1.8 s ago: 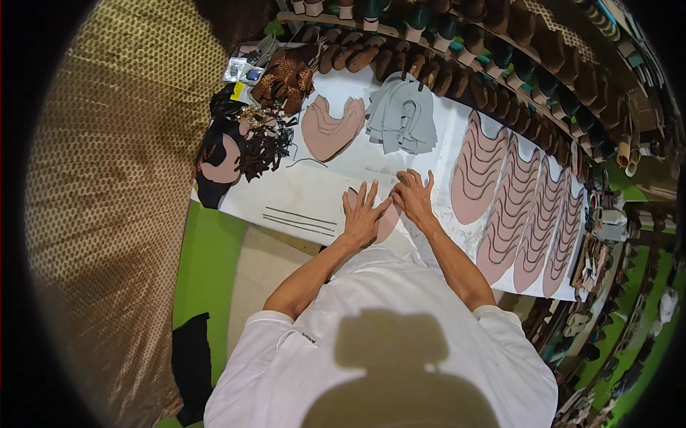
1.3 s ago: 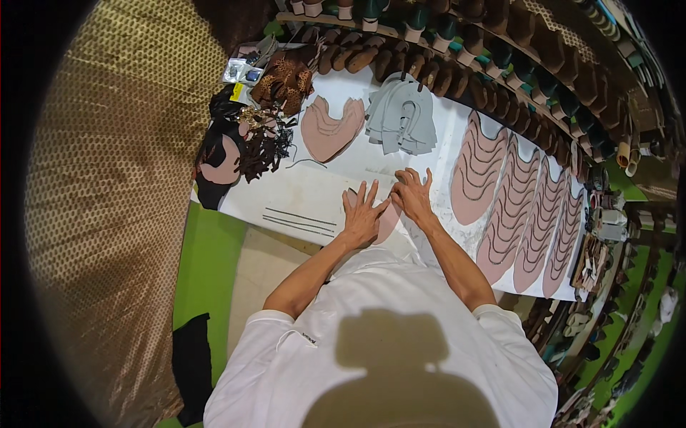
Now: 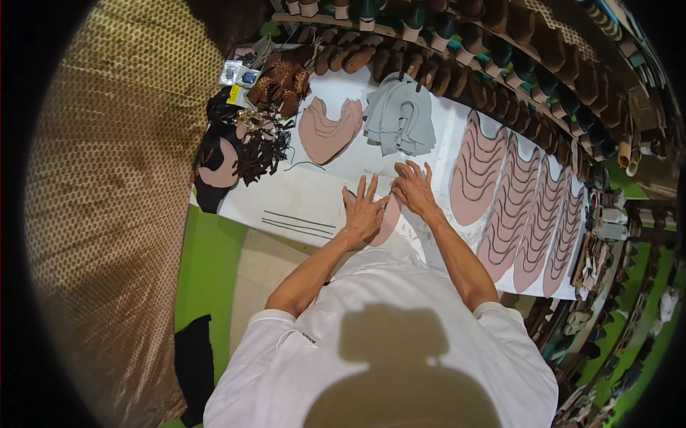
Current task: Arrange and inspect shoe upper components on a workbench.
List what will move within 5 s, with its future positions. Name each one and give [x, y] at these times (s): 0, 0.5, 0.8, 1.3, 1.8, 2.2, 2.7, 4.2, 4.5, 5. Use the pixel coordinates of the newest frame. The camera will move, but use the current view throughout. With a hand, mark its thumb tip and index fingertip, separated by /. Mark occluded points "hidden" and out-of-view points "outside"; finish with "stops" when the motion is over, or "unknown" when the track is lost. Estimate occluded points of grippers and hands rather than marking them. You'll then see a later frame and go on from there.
pink shoe upper with black trim: [386, 223] [386, 223] [386, 223] [387, 223] [381, 229] [380, 229] [374, 230] [372, 226] [379, 234] [415, 273]
left hand: [378, 211]/[389, 198] [379, 211]/[389, 199] [379, 211]/[389, 198] [379, 211]/[387, 200] [370, 224]/[379, 211] [370, 225]/[376, 213] [363, 228]/[366, 214] [347, 206]/[342, 204] [349, 212]/[345, 209] [388, 244]/[385, 240]
right hand: [396, 190]/[396, 188] [397, 191]/[398, 189] [397, 190]/[398, 189] [401, 186]/[399, 181] [394, 206]/[390, 196] [392, 209]/[387, 201] [387, 224]/[379, 215] [395, 207]/[397, 209] [397, 218]/[399, 219] [436, 261]/[437, 259]

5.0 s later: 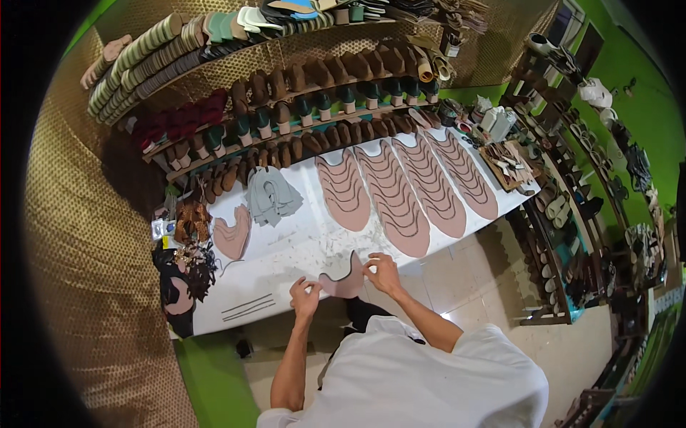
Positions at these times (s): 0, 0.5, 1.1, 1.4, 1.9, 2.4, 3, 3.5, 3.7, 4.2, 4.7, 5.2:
pink shoe upper with black trim: [345, 286] [360, 253] [358, 231] stops
pink U-shaped shoe upper: [233, 234] [233, 234] [233, 234] [233, 234] [233, 234] [233, 234] [233, 234] [224, 230] [212, 217] [256, 243] [294, 279] [294, 276]
left hand: [320, 285]/[318, 285] [335, 248]/[332, 249] [329, 224]/[325, 229] [327, 228]/[324, 231] [338, 234]/[334, 226] [307, 253]/[296, 241] [241, 283]/[236, 275] [249, 259]/[248, 251] [249, 259]/[249, 252] [245, 271]/[241, 260] [260, 307]/[255, 298] [270, 304]/[268, 295]
right hand: [363, 270]/[364, 269] [377, 235]/[380, 232] [372, 214]/[374, 215] [372, 217]/[374, 217] [365, 226]/[369, 213] [334, 233]/[333, 226] [253, 259]/[248, 259] [231, 215]/[232, 214] [221, 199]/[222, 197] [275, 246]/[273, 242] [312, 290]/[312, 287] [278, 298]/[278, 296]

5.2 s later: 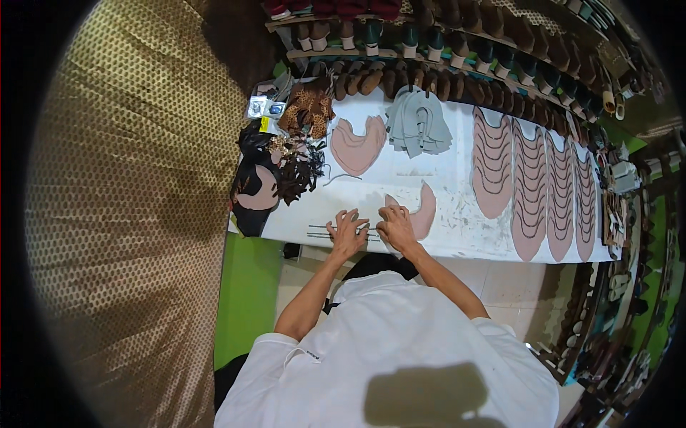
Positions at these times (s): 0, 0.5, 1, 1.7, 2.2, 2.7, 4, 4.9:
pink U-shaped shoe upper: [419, 221] [419, 221] [419, 221] [405, 222] [413, 224] [413, 224] [399, 219] [397, 217]
thin black trim strip: [341, 227] [402, 223] [419, 226] [412, 219] [420, 224] [420, 225] [409, 215] [409, 211]
left hand: [365, 232]/[367, 221] [381, 227]/[384, 223] [389, 218]/[394, 213] [377, 214]/[384, 204] [386, 223]/[393, 219] [386, 222]/[392, 214] [384, 221]/[387, 206] unknown
right hand: [378, 230]/[379, 228] [420, 230]/[425, 226] [449, 243]/[452, 244] [421, 222]/[420, 220] [441, 241]/[444, 238] [441, 235]/[445, 230] [401, 205]/[402, 202] [391, 200]/[391, 198]

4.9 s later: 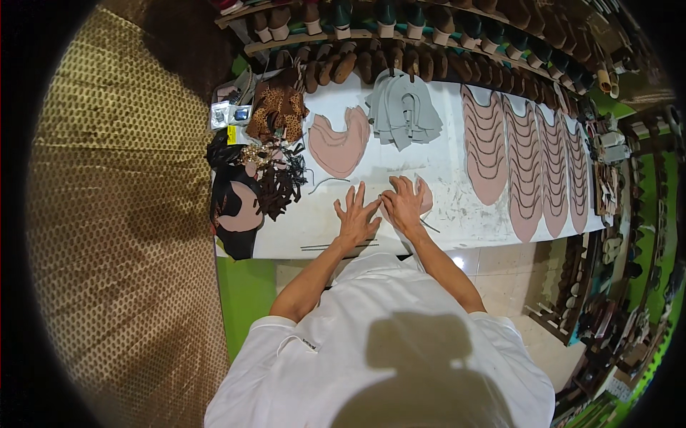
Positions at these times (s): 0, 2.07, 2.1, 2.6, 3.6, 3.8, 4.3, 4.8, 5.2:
right hand: [385, 198]/[384, 195] [397, 207]/[402, 204] [398, 207]/[402, 204] [400, 204]/[403, 205] [397, 207]/[400, 207] stops

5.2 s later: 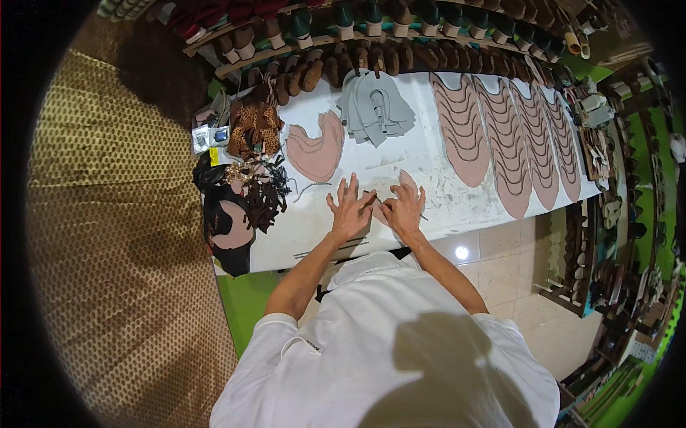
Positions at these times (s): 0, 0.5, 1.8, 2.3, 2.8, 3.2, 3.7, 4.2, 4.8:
pink U-shaped shoe upper: [382, 215] [384, 216] [389, 218] [389, 218] [391, 217] [390, 219] [393, 220] stops
left hand: [369, 209]/[375, 195] [375, 214]/[377, 199] [379, 217]/[380, 202] [378, 217]/[381, 205] [379, 215]/[384, 205] [377, 218]/[385, 206] [384, 219]/[386, 206] stops
right hand: [382, 207]/[385, 207] [387, 206]/[389, 204] [393, 215]/[395, 208] [394, 210]/[396, 209] [395, 209]/[396, 209] [395, 207]/[396, 207] [393, 208]/[395, 206] [412, 206]/[414, 198] [405, 212]/[407, 207]

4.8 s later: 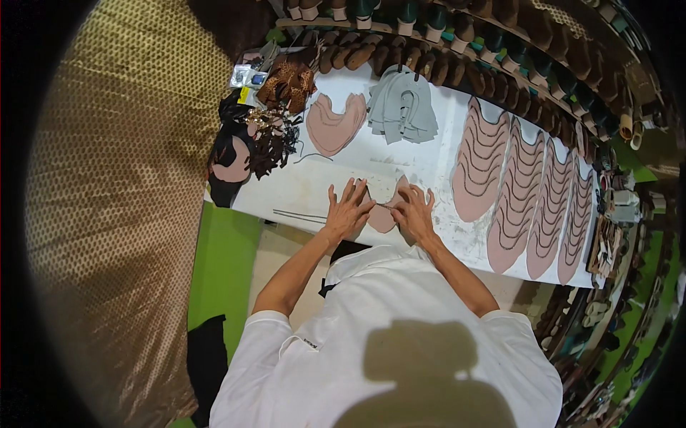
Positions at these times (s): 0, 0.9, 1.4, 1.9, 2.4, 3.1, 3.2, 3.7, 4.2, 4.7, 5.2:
pink U-shaped shoe upper: [382, 218] [384, 218] [386, 218] [389, 218] [390, 217] [391, 216] stops
thin black trim strip: [384, 205] [385, 203] [387, 204] [388, 202] [389, 202] [388, 202] [390, 201] [392, 199] [393, 198] stops
left hand: [366, 216]/[373, 203] [367, 219]/[378, 205] [370, 223]/[381, 207] [377, 223]/[387, 205] [379, 224]/[386, 205] [381, 222]/[387, 204] [382, 222]/[389, 204] [383, 220]/[391, 204] stops
right hand: [391, 215]/[396, 211] [397, 205]/[402, 208] [397, 204]/[402, 207] [396, 202]/[401, 205] [397, 208]/[402, 205] [398, 200]/[402, 200] [399, 200]/[403, 200] [399, 199]/[402, 197] [399, 195]/[401, 192] stops

